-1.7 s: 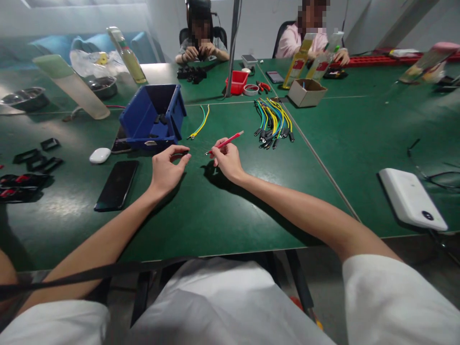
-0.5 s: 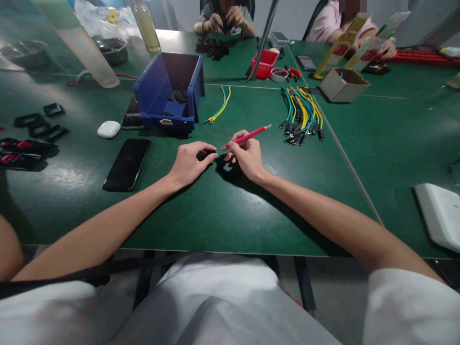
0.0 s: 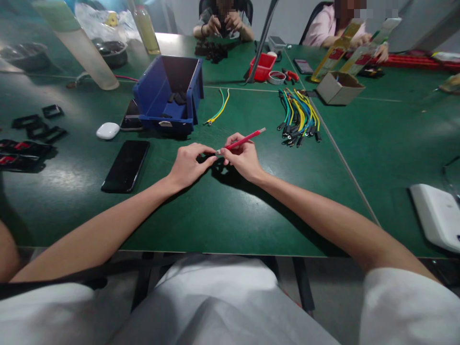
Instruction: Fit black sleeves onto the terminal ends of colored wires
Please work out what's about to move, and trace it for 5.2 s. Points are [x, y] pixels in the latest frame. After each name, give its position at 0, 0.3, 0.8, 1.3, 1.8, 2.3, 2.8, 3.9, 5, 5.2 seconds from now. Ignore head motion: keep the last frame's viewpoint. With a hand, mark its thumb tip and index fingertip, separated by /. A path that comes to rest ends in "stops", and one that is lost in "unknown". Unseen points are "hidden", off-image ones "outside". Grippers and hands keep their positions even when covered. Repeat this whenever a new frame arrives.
right hand: [220, 150]/[227, 148] [216, 152]/[226, 150] [216, 154]/[223, 150] [215, 154]/[219, 153] [215, 153]/[224, 150] [217, 151]/[225, 149] [216, 150]/[227, 149] [215, 157]/[222, 153] [225, 141]/[231, 145] [224, 141]/[230, 146]

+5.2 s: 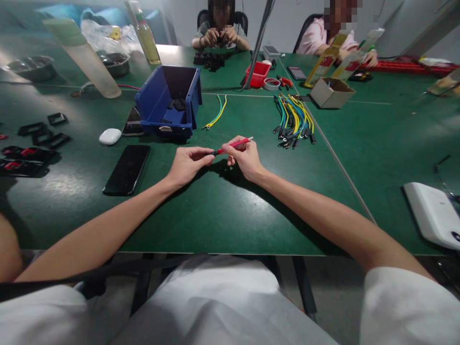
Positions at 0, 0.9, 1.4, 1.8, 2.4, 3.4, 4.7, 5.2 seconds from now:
left hand: [218, 160]/[215, 153] [211, 155]/[209, 150] [210, 151]/[207, 143] [210, 151]/[207, 146] [210, 155]/[208, 149] [211, 152]/[210, 148] [214, 158]/[213, 151] [215, 158]/[214, 150]

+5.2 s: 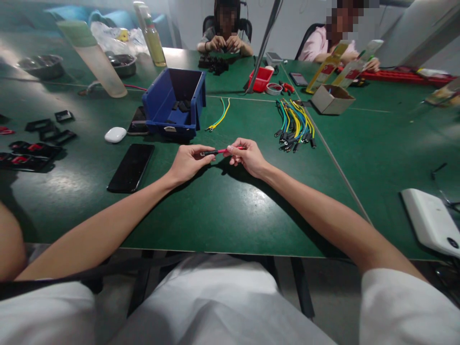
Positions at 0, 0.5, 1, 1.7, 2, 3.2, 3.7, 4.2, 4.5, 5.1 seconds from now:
short red wire: [228, 150] [228, 150] [227, 150] [228, 147] [231, 144] [279, 112] [287, 111] [293, 111] [293, 112] [283, 121]
black sleeve: [213, 152] [213, 152] [212, 153] [213, 151] [217, 151] [273, 126] hidden hidden hidden hidden
left hand: [217, 159]/[216, 151] [217, 158]/[215, 151] [218, 159]/[216, 151] [218, 157]/[217, 150] [219, 161]/[219, 152] [215, 153]/[211, 156] [182, 119]/[182, 114] unknown
right hand: [226, 147]/[232, 151] [227, 147]/[233, 150] [227, 148]/[231, 150] [228, 144]/[235, 143] [231, 140]/[236, 138] [284, 96]/[274, 104] [283, 113]/[283, 116] [289, 114]/[290, 113] [287, 115]/[289, 113] [280, 125]/[284, 123]

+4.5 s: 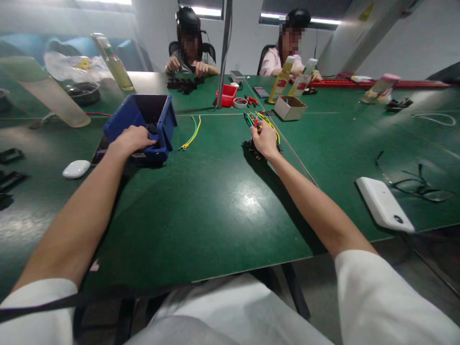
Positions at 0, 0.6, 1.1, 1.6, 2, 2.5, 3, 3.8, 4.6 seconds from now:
short red wire: [257, 125] [251, 133] [248, 139] stops
left hand: [162, 145]/[150, 144] [154, 148]/[157, 146] [158, 141]/[160, 138] [156, 142]/[161, 139] [156, 142]/[161, 140] [154, 143]/[161, 143] [152, 145]/[160, 144] [154, 145]/[161, 143] [155, 142]/[162, 140]
right hand: [252, 128]/[254, 125] [249, 136]/[252, 134] [247, 138]/[250, 136] [236, 135]/[237, 135] [219, 150]/[221, 149] [202, 149]/[204, 148] [185, 137]/[193, 142] [192, 137]/[195, 140] [189, 138]/[193, 141]

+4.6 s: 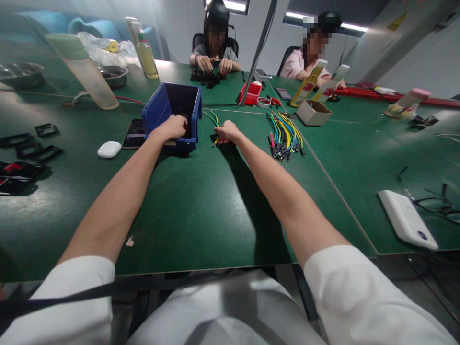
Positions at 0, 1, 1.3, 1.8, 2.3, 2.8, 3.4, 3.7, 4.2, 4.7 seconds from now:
green wire with ring terminal: [214, 123] [217, 124] [224, 115] [244, 122] [259, 122] [254, 123] stops
black sleeve: hidden hidden hidden hidden hidden hidden [186, 121] [186, 127] [196, 143] [212, 169]
left hand: [182, 132]/[187, 131] [183, 131]/[188, 128] [183, 130]/[189, 128] [183, 129]/[188, 127] [183, 131]/[189, 129] [183, 130]/[189, 128] [188, 118]/[184, 114] [188, 125]/[184, 120] [203, 144]/[197, 140] [218, 172]/[214, 169]
right hand: [214, 131]/[217, 135] [218, 123]/[219, 132] [216, 126]/[221, 128] [227, 141]/[236, 138] [232, 153]/[242, 152] [231, 154]/[239, 153] [229, 155]/[237, 155] stops

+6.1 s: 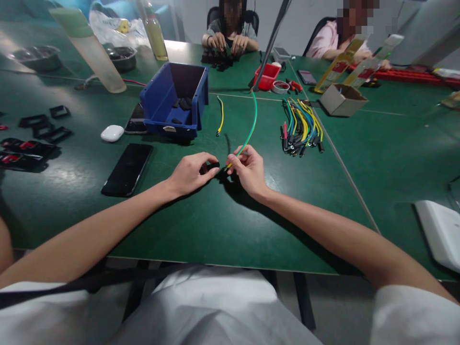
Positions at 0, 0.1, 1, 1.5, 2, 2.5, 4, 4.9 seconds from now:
green wire with ring terminal: [255, 120] [256, 119] [271, 120] [273, 118] [278, 116] [274, 119] [269, 131] [268, 130]
right hand: [228, 153]/[235, 154] [230, 153]/[237, 154] [229, 156]/[238, 156] [227, 159]/[236, 158] [226, 159]/[234, 159] [224, 158]/[234, 159] [223, 159]/[234, 159] [220, 164]/[231, 163]

